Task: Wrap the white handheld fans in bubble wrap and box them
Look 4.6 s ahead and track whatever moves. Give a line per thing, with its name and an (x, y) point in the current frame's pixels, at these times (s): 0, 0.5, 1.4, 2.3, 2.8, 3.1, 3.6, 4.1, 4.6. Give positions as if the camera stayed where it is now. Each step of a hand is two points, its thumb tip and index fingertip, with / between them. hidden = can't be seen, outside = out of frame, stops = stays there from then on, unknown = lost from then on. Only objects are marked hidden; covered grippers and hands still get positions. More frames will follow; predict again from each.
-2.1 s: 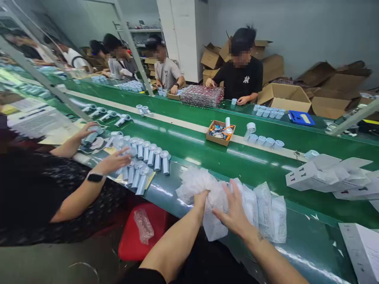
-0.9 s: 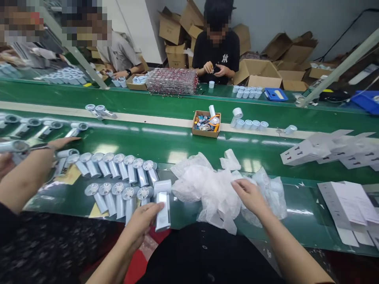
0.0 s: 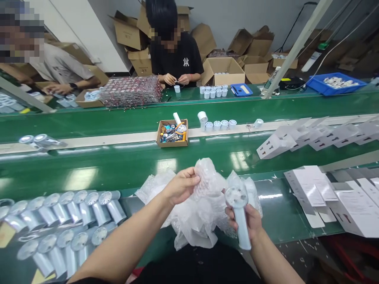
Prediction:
white handheld fan: (240, 215) (233, 219) (214, 257) outside (283, 218) (270, 192) (267, 195) stops
white handheld fan: (102, 239) (102, 239) (102, 239) (102, 239) (102, 239) (102, 246) (194, 215) (287, 244) (246, 244)
bubble wrap bag: (207, 181) (196, 197) (194, 209) (245, 278) (282, 215) (269, 190) (267, 195) stops
left hand: (201, 178)/(202, 176) (175, 196)/(172, 192) (188, 209)/(192, 204) (229, 259)/(234, 262) (179, 235)/(183, 234) (111, 247)/(101, 260) (196, 215)/(190, 225) (226, 210)/(227, 213) (222, 206)/(222, 210)
right hand: (246, 204)/(235, 202) (234, 205)/(228, 200) (208, 247)/(205, 220) (261, 280)/outside (276, 219)/(286, 199) (258, 191)/(280, 182) (242, 211)/(229, 204) (285, 235)/(278, 229) (241, 235)/(236, 225)

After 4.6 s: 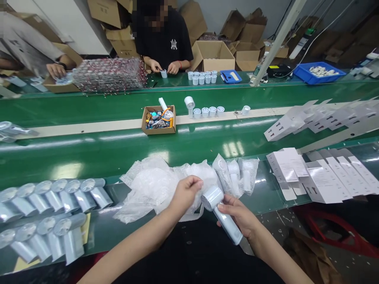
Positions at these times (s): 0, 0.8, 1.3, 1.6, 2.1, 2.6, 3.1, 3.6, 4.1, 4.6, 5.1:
white handheld fan: (222, 213) (226, 227) (239, 233) (246, 247) (231, 216) (251, 190) (260, 177) stops
white handheld fan: (72, 236) (72, 236) (72, 236) (72, 236) (72, 236) (72, 236) (72, 236) (72, 236) (71, 240) (68, 242) (110, 204)
bubble wrap bag: (203, 183) (214, 195) (230, 206) (244, 236) (223, 208) (247, 189) (260, 179) stops
bubble wrap bag: hidden hidden hidden hidden hidden (181, 174) (187, 173) (172, 194) (162, 195) (155, 198) (153, 197)
left hand: (202, 184)/(203, 188) (210, 203)/(210, 207) (231, 216)/(234, 221) (232, 228)/(236, 234) (248, 245)/(249, 253) (192, 183)/(191, 184) (189, 182)/(190, 185) (133, 200)/(134, 202) (90, 257)/(100, 252) (68, 264)/(70, 265) (95, 219)/(108, 230)
right hand: (217, 206)/(215, 200) (229, 210)/(240, 220) (247, 220)/(256, 231) (255, 235)/(265, 247) (246, 207)/(236, 209) unknown

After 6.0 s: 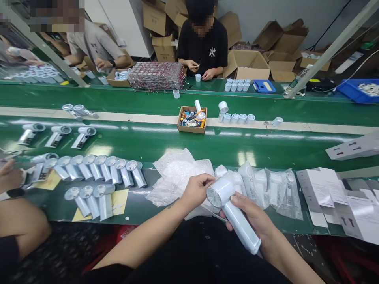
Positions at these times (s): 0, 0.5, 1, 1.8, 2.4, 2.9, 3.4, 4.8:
white handheld fan: (232, 211) (234, 220) (241, 220) (273, 179) (274, 182) stops
white handheld fan: hidden hidden (144, 198) (144, 198) (144, 198) (148, 201) (209, 192) (234, 208)
bubble wrap bag: (205, 180) (211, 191) (229, 195) (272, 178) (273, 180) stops
bubble wrap bag: hidden (213, 144) (213, 144) (218, 139) (191, 172) (181, 179) (183, 187) (230, 173)
left hand: (214, 182)/(215, 184) (214, 195)/(220, 195) (229, 202)/(229, 207) (211, 139)/(207, 140) (172, 182)/(174, 189) (150, 209)/(146, 210) (196, 185)/(199, 188) (223, 189)/(228, 192)
right hand: (230, 199)/(222, 193) (232, 205)/(226, 193) (243, 202)/(250, 214) (270, 182)/(274, 179) (208, 171)/(213, 176) (194, 190)/(195, 180) (211, 181)/(205, 184) (230, 189)/(232, 189)

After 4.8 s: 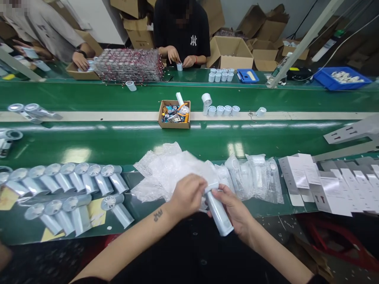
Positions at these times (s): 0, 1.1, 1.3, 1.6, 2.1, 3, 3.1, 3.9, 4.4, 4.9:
white handheld fan: (273, 180) (273, 180) (273, 180) (273, 180) (273, 180) (273, 180) (273, 180) (271, 174) (310, 164) (306, 165)
white handheld fan: (217, 207) (292, 179) (296, 179) (283, 177) (250, 143) (258, 124) (261, 125) hidden hidden hidden
bubble wrap bag: (274, 181) (274, 181) (274, 181) (274, 181) (274, 181) (274, 181) (274, 181) (271, 174) (311, 164) (307, 165)
bubble wrap bag: (204, 177) (323, 178) (328, 178) (301, 175) (257, 141) (265, 122) (268, 123) hidden hidden hidden
small white box: (294, 172) (294, 172) (294, 172) (294, 172) (300, 162) (264, 128) (270, 128) (348, 124) stops
small white box: hidden hidden hidden hidden hidden (319, 161) (319, 161) (313, 164) (333, 169) (334, 169)
left hand: (205, 189)/(211, 192) (274, 174)/(266, 179) (291, 217)/(306, 163) (271, 165)/(273, 165) (247, 137)/(239, 134) (255, 124)/(258, 123) (257, 127)/(262, 122) (274, 191)/(278, 194) (316, 158)/(315, 153) (304, 161)/(308, 161)
right hand: (213, 189)/(217, 187) (303, 190)/(302, 199) (298, 176)/(294, 183) (310, 179)/(310, 185) (288, 171)/(290, 167) (256, 138)/(255, 129) (258, 136)/(257, 127) (304, 172)/(299, 179) (299, 177)/(313, 176) (292, 174)/(305, 165)

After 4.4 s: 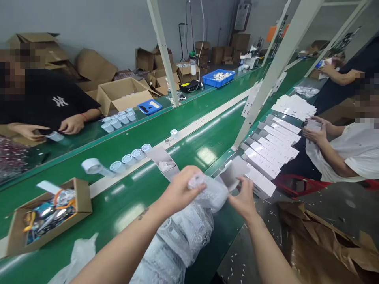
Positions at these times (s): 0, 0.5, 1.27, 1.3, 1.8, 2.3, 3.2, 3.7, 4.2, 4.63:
white handheld fan: (208, 192) (219, 186) hidden hidden hidden hidden hidden hidden hidden hidden
white handheld fan: (198, 221) (198, 221) (198, 221) (198, 221) (198, 221) (195, 221) (206, 199) (217, 197) (214, 192) hidden
bubble wrap bag: (208, 192) (219, 186) hidden hidden hidden hidden hidden hidden hidden hidden
bubble wrap bag: (198, 221) (198, 221) (198, 221) (198, 221) (198, 221) (195, 221) (208, 196) (219, 197) (214, 192) hidden
small white box: (232, 175) (222, 188) (183, 190) (168, 191) (151, 180) stops
small white box: hidden (240, 175) (236, 173) (236, 172) (222, 177) (227, 182) (219, 203) (222, 203) (212, 190) (133, 189)
small white box: hidden hidden hidden hidden hidden hidden hidden hidden (258, 168) (249, 161)
left hand: (206, 185)/(206, 176) (210, 182)/(214, 178) (180, 202)/(183, 204) (169, 204)/(172, 205) (195, 199)/(197, 197) (217, 218)/(221, 216) (200, 191)/(187, 185) (219, 192)/(211, 176) (212, 200)/(213, 197) (147, 195)/(150, 198)
right hand: (225, 191)/(235, 178) (217, 194)/(220, 177) (242, 166)/(240, 164) (242, 167)/(240, 165) (227, 176)/(223, 172) (231, 194)/(231, 178) (214, 205)/(216, 186) (218, 206)/(218, 188) (223, 190)/(221, 177) (244, 161)/(243, 154)

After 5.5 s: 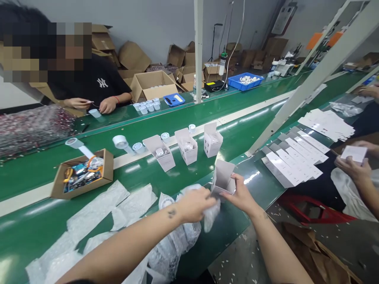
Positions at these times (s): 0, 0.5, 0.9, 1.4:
bubble-wrapped fan: (208, 208) (202, 181) (216, 184) (204, 188)
small white box: (224, 179) (207, 193) (217, 187) (205, 186)
left hand: (203, 208)/(209, 207) (199, 182)/(198, 178) (208, 192)/(214, 191) (200, 196)/(202, 196)
right hand: (222, 192)/(229, 177) (205, 201)/(209, 182) (207, 200)/(208, 183) (233, 179)/(233, 168)

